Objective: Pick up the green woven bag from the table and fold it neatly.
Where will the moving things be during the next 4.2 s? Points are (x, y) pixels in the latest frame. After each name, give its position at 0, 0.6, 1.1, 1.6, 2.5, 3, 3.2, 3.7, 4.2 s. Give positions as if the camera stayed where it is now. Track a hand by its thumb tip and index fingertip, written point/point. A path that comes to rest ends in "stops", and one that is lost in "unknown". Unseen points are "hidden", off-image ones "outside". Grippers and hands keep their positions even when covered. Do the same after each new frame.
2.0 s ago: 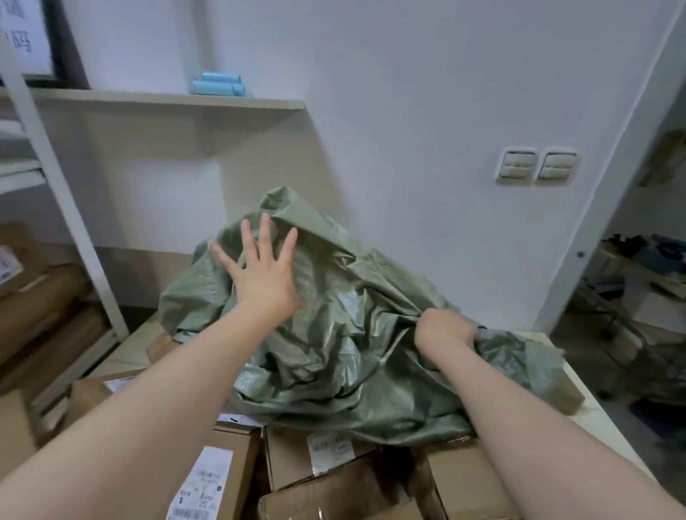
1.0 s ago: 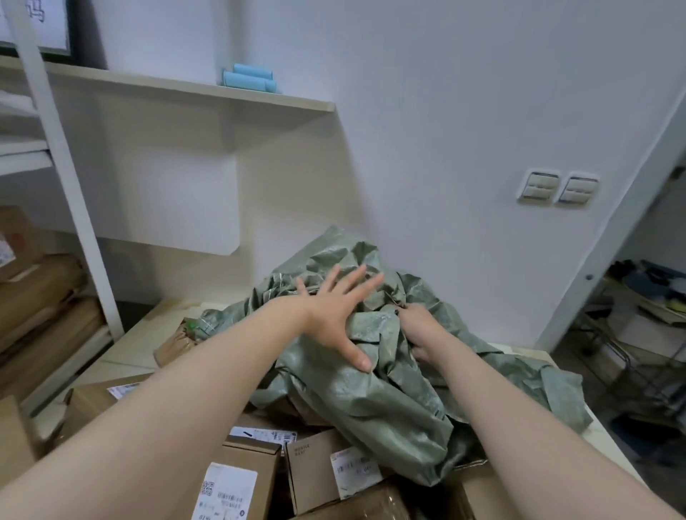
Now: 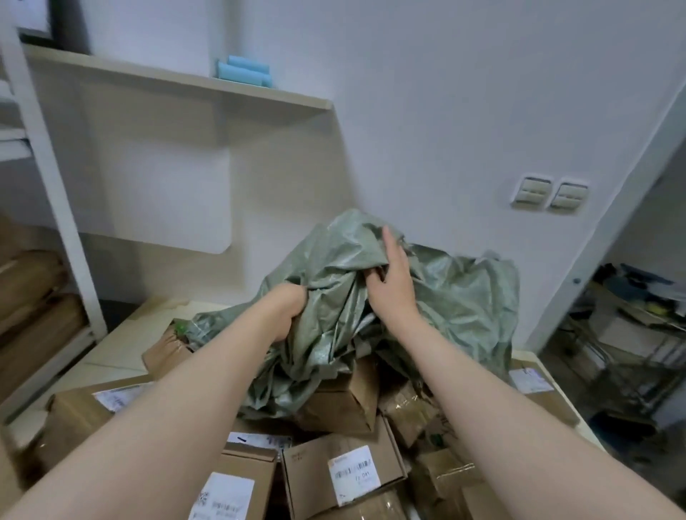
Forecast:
green woven bag: (359, 300) (353, 294) (343, 293) (324, 295) (328, 282) (334, 279) (324, 274) (306, 275) (316, 242)
left hand: (320, 284)/(318, 296) (348, 339)/(346, 259) (315, 300)/(313, 282) (287, 273)/(278, 283) (337, 322)/(347, 246) (309, 302)/(325, 266) (314, 287)/(305, 252) (326, 264)/(315, 222) (297, 233)/(238, 217)
right hand: (370, 267)/(383, 228) (336, 286)/(334, 282) (345, 245)/(330, 268) (312, 251)/(321, 239) (344, 278)/(343, 285) (347, 268)/(360, 280) (301, 310)/(324, 251) (336, 282)/(346, 275) (369, 248)/(373, 242)

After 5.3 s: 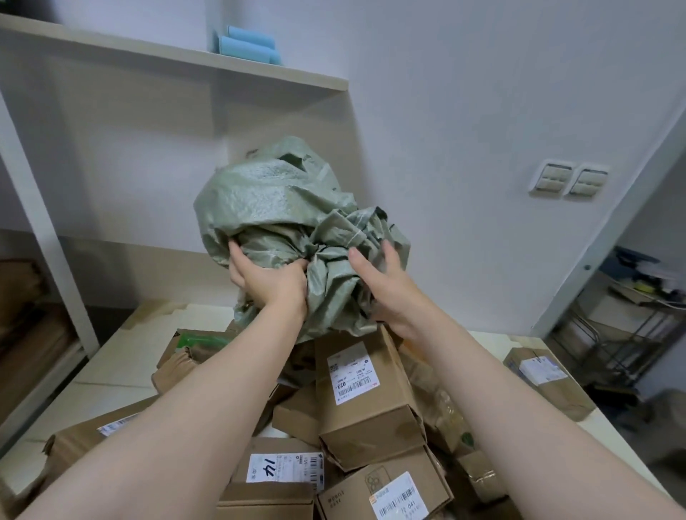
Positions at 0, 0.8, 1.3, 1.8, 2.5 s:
green woven bag: (300, 238) (337, 235) (306, 263) (290, 250) (250, 226)
left hand: (306, 254)/(236, 241) (257, 217)/(241, 225) (249, 234)/(296, 257) (247, 230)/(239, 246) (230, 239)/(228, 236)
right hand: (337, 257)/(383, 238) (387, 240)/(401, 223) (375, 287)/(363, 287) (378, 268)/(362, 278) (307, 245)/(312, 241)

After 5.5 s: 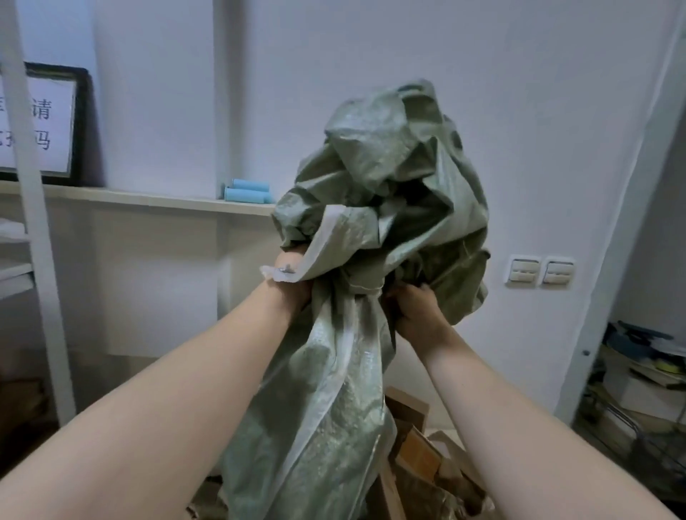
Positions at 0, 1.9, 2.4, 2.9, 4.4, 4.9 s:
green woven bag: (359, 268) (302, 260) (297, 219) (274, 273) (339, 319) (310, 331)
left hand: (310, 252)/(310, 249) (172, 348)/(172, 357) (261, 209)/(273, 220) (264, 259)/(271, 279) (257, 266)/(208, 280) unknown
right hand: (383, 288)/(394, 279) (375, 336)/(419, 308) unknown

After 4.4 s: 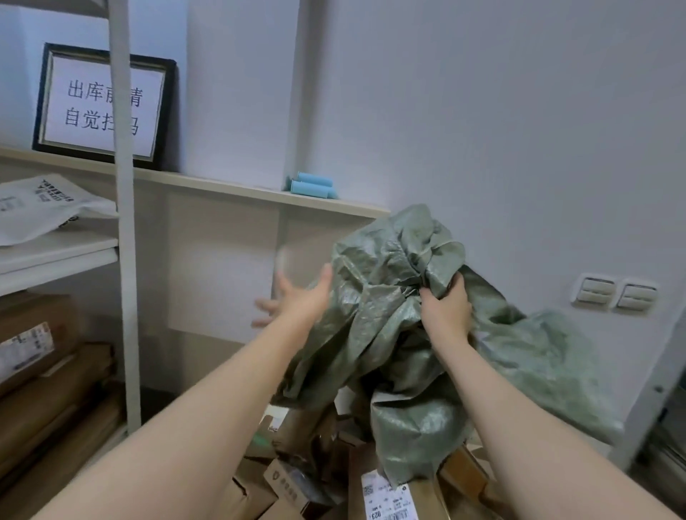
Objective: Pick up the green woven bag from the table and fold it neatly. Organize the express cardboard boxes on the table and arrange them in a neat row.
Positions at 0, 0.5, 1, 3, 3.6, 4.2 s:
green woven bag: (402, 322) (369, 329) (337, 337) (198, 336) (192, 372) (194, 380)

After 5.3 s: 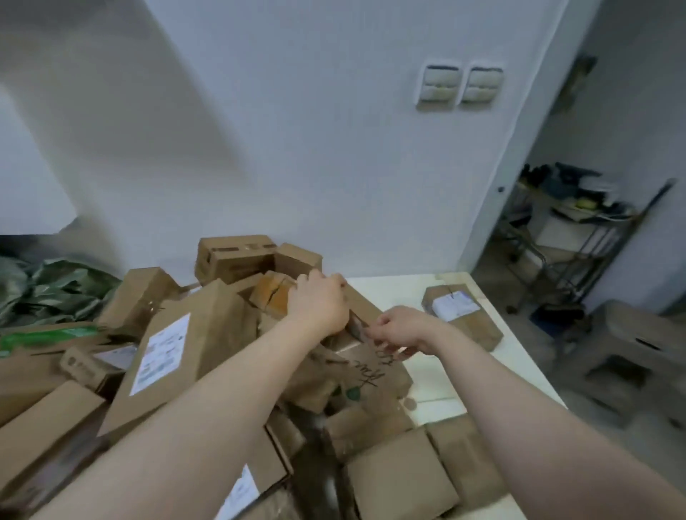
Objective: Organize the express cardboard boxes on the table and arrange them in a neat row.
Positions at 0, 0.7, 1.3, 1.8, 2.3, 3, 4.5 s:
taped cardboard box with blue-and-white label: (461, 314) (459, 305) (427, 296) (452, 284) stops
narrow cardboard box with white tape and label: (360, 305) (360, 305) (360, 305) (362, 291) (380, 290) (404, 290) (418, 286)
small cardboard box with white label: hidden (332, 308) (332, 308) (332, 308) (332, 308) (332, 308) (371, 286)
cardboard box with orange tape: (274, 294) (274, 294) (274, 294) (274, 294) (274, 294) (274, 294) (295, 308)
left hand: (346, 297)/(343, 277) (391, 306)/(369, 288) (414, 304)/(411, 304) (382, 311)/(360, 291) (390, 304)/(368, 291) (411, 316)/(404, 305) (345, 307)/(339, 304)
right hand: (361, 329)/(373, 339) (441, 340)/(474, 319) (414, 331)/(442, 309) (396, 299)/(401, 296) (401, 301)/(403, 303) (416, 310)/(420, 307) (379, 324)/(378, 311)

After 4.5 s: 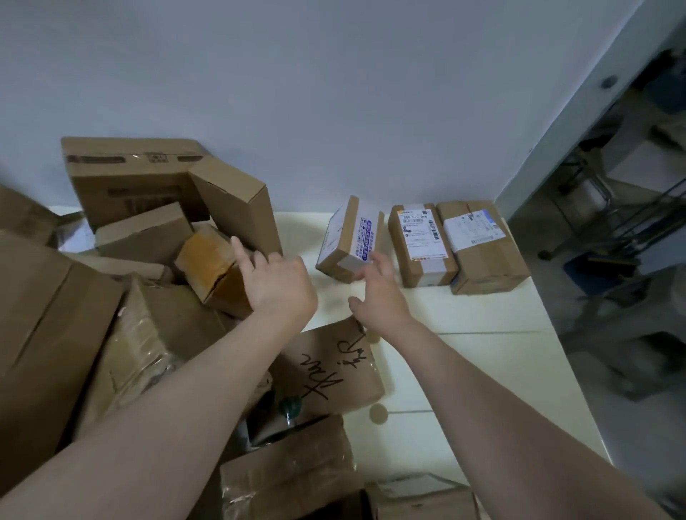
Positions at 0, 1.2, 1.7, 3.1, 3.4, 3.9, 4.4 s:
small cardboard box with white label: (350, 238) (376, 229) (380, 225) stops
flat cardboard box: (238, 204) (238, 204) (223, 198) (323, 238) stops
cardboard box with orange tape: (218, 270) (241, 266) (261, 294) (292, 277) (359, 253) (448, 325) (439, 341)
left hand: (296, 277)/(293, 267) (299, 281)/(270, 246) (274, 199)/(241, 193) (268, 247)/(259, 219) (275, 225)/(270, 198) (427, 345)/(422, 318) (425, 331)/(403, 327)
right hand: (354, 299)/(355, 279) (355, 266)/(375, 233) (323, 218)/(323, 221) (261, 308)/(302, 249) (360, 261)/(388, 251) (450, 377)/(480, 310) (455, 354)/(462, 346)

